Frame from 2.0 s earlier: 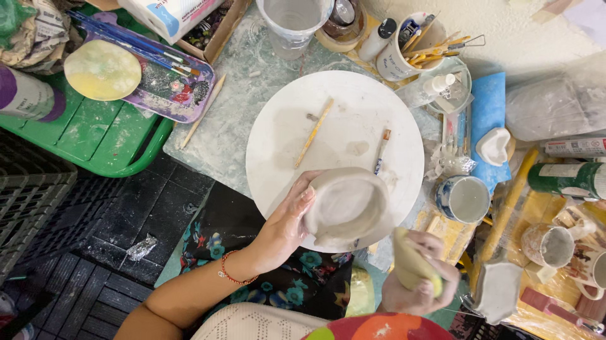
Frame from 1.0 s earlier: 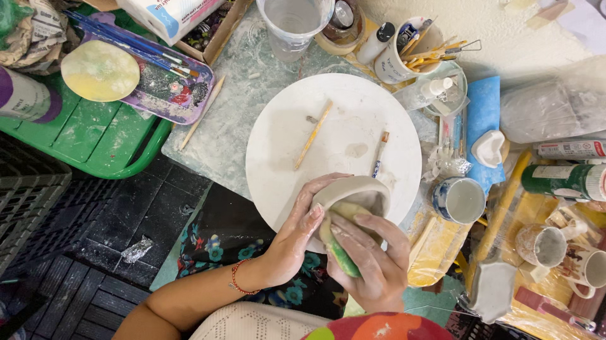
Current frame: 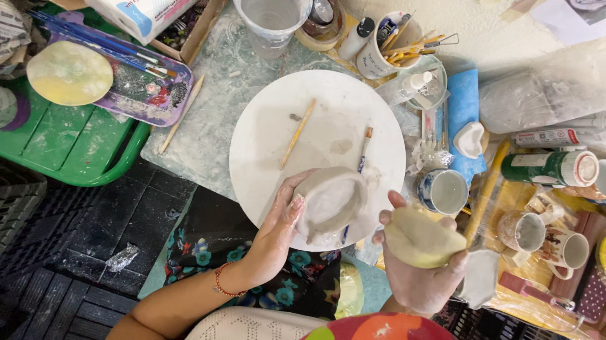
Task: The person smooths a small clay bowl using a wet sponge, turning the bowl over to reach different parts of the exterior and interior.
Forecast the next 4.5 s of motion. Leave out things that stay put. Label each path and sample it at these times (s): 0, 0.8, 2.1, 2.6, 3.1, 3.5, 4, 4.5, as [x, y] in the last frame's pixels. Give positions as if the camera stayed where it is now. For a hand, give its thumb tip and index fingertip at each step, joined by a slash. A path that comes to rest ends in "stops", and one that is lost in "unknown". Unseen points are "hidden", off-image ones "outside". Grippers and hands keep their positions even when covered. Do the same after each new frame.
small gray clay bowl: [330, 203] [343, 221] [339, 207] [335, 207] [335, 215] [332, 219] [339, 248] [333, 207]
folded yellow-green sponge: [423, 239] [394, 229] [363, 245] [375, 244] [388, 235] [378, 238] [384, 227] [354, 253]
left hand: [298, 196]/[318, 173] [310, 196]/[337, 195] [310, 204]/[322, 185] [298, 192]/[321, 181] [294, 185]/[324, 185] [302, 188]/[327, 188] [323, 210]/[344, 218] [297, 183]/[321, 178]
right hand: [467, 258]/[435, 216] [389, 239]/[423, 227] [352, 250]/[364, 231] [364, 246]/[374, 227] [383, 249]/[380, 228] [351, 243]/[367, 233] [376, 243]/[373, 223] [344, 259]/[347, 247]

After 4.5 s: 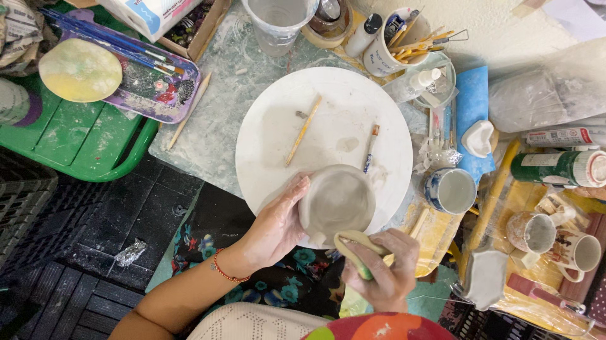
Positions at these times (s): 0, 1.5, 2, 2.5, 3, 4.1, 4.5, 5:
small gray clay bowl: [338, 205] [318, 188] [323, 194] [334, 214] [345, 263] [337, 211] [332, 232] [339, 226]
folded yellow-green sponge: [358, 251] [341, 244] [367, 226] [389, 216] [365, 223] [330, 219] [325, 226] [413, 200]
left hand: [302, 180]/[326, 176] [270, 184]/[298, 165] [275, 189]/[300, 169] [296, 198]/[319, 186] [329, 224]/[351, 220] [283, 182]/[336, 185] [293, 185]/[343, 193] [301, 187]/[338, 190]
right hand: [348, 257]/[351, 245] [328, 249]/[340, 238] [348, 230]/[357, 219] [374, 220]/[380, 211] [363, 254]/[343, 230] [329, 255]/[311, 225] [331, 254]/[317, 224] [394, 211]/[400, 189]

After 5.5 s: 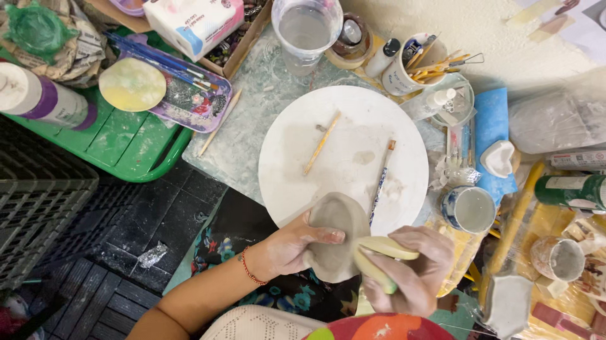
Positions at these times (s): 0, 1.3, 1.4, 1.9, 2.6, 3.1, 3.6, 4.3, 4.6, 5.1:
small gray clay bowl: [338, 236] [331, 236] [329, 231] [329, 226] [330, 220] [332, 212] [331, 206] [350, 252] [355, 251] [359, 236]
folded yellow-green sponge: [381, 259] [371, 256] [363, 264] [360, 265] [346, 270] [354, 254] [358, 254] [404, 254] [405, 256] [349, 279]
left hand: [340, 237]/[352, 210] [330, 233]/[349, 223] [325, 227]/[348, 223] [326, 220]/[347, 219] [320, 219]/[349, 216] [325, 205]/[347, 211] [323, 200]/[343, 198] [354, 264]/[348, 239] [354, 273]/[354, 250] [350, 251]/[358, 237]
right hand: [369, 275]/[379, 255] [345, 273]/[362, 256] [336, 280]/[351, 265] [336, 281]/[350, 281] [324, 272]/[349, 277] [325, 268]/[342, 267] [328, 269]/[343, 260] [424, 267]/[404, 239] [409, 270]/[401, 246] [332, 279]/[335, 280]

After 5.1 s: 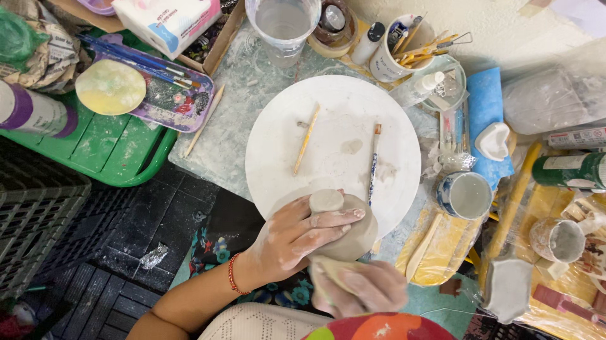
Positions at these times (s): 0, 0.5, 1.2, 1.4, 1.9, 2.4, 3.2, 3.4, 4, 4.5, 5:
small gray clay bowl: [343, 229] [347, 222] [349, 215] [348, 212] [342, 205] [348, 213] [346, 236] [348, 240] [357, 258] [347, 255] [349, 259]
folded yellow-green sponge: [339, 274] [389, 248] [360, 256] [353, 254] [346, 248] [380, 245] [404, 234] [397, 236] [421, 252] [379, 283] [398, 288]
left hand: [336, 245]/[341, 230] [329, 237]/[353, 215] [335, 232]/[360, 200] [339, 233]/[357, 200] [345, 233]/[351, 192] [336, 228]/[365, 196] [344, 242]/[363, 178] [344, 255]/[361, 178] [344, 288]/[349, 246] [346, 268]/[338, 226] [330, 287]/[330, 212]
right hand: [324, 275]/[324, 275] [374, 251]/[381, 243] [356, 243]/[359, 246] [340, 247]/[347, 252] [328, 248]/[338, 243] [363, 239]/[367, 233] [359, 251]/[400, 215] [365, 247]/[388, 219] [382, 257]/[410, 245] [361, 302]/[368, 289] [377, 298]/[388, 290]

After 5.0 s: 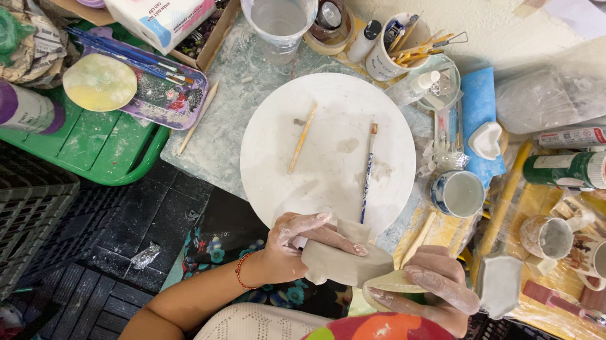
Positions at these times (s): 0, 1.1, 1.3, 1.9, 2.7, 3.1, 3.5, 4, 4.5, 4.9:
small gray clay bowl: [347, 259] [330, 254] [330, 250] [340, 232] [335, 226] [335, 226] [338, 232] stops
folded yellow-green sponge: [394, 287] [386, 281] [402, 269] [365, 277] [388, 255] [395, 268] [385, 274] [384, 280] [386, 279] [404, 279]
left hand: [327, 287]/[328, 212] [305, 270]/[301, 199] [305, 258]/[301, 191] [332, 269]/[325, 249] [335, 260]/[338, 243] [336, 253]/[336, 235] [336, 259]/[341, 244] [338, 254]/[341, 240] [340, 259]/[344, 243] [343, 253]/[334, 234]
right hand: [373, 297]/[385, 289] [366, 293]/[382, 283] [386, 279]/[390, 265] [360, 293]/[370, 274] [373, 247]/[378, 239] [370, 278]/[408, 259] [365, 280]/[381, 263] [369, 282]/[384, 268] [367, 284]/[383, 271] [381, 280]/[399, 266]

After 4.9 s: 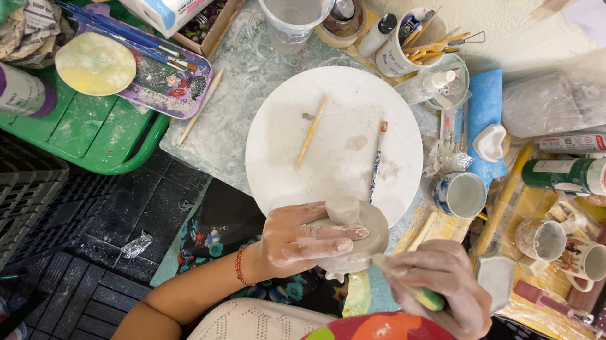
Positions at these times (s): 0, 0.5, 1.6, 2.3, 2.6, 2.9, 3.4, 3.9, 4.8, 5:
folded yellow-green sponge: [411, 283] [406, 252] [389, 261] [382, 278] [397, 281] [406, 272] [413, 271] [411, 278] [395, 269] [394, 264]
left hand: [351, 256]/[347, 239] [344, 256]/[343, 243] [344, 251]/[343, 228] [343, 246]/[353, 226] [337, 238]/[353, 219] [341, 244]/[355, 216] [345, 247]/[345, 213] [344, 261]/[335, 224] [342, 259]/[340, 218] [341, 264]/[339, 215]
right hand: [386, 283]/[407, 271] [387, 240]/[405, 239] [365, 267]/[387, 256] [353, 276]/[383, 270] [368, 265]/[405, 271] [378, 264]/[409, 264] [379, 272]/[413, 252] [390, 274]/[405, 250] [400, 280]/[418, 271] [403, 278]/[412, 266]

